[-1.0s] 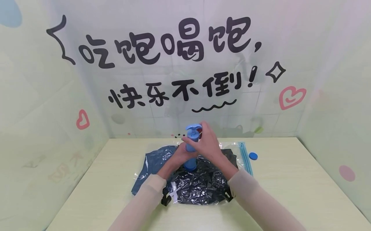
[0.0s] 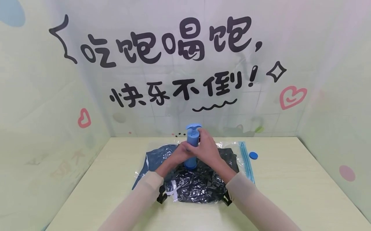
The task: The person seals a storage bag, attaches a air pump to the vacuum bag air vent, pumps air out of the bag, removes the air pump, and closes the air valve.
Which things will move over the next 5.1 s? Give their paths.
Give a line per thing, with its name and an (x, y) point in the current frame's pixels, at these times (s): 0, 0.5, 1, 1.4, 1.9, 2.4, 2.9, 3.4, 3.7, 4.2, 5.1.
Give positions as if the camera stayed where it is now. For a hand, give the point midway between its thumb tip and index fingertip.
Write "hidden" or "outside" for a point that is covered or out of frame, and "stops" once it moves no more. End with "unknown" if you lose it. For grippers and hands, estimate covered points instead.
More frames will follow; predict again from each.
left hand: (195, 145) (182, 160) (178, 167) stops

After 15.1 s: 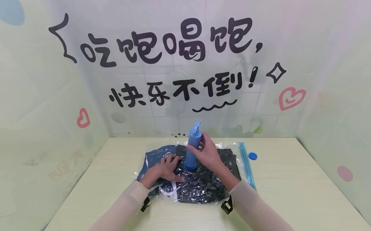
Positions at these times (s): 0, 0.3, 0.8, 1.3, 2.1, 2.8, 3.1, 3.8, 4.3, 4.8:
blue hand air pump: (193, 147) (194, 147) (193, 146) (193, 146) (194, 147) (195, 146) (197, 146) (219, 144) (261, 155) (266, 159)
right hand: (186, 138) (187, 135) (187, 136) (187, 136) (185, 133) (190, 135) (193, 134) (212, 129) (247, 142) unknown

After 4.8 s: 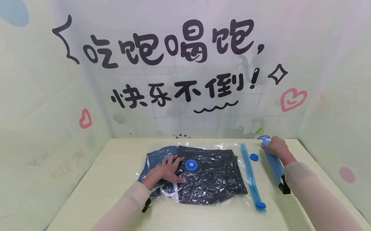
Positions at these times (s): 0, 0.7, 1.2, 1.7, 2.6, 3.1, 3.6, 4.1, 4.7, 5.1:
blue hand air pump: (269, 161) (276, 166) stops
round blue valve cap: (254, 157) (254, 157) (254, 157) (253, 156) (252, 150) (232, 146) (204, 154) (191, 165) stops

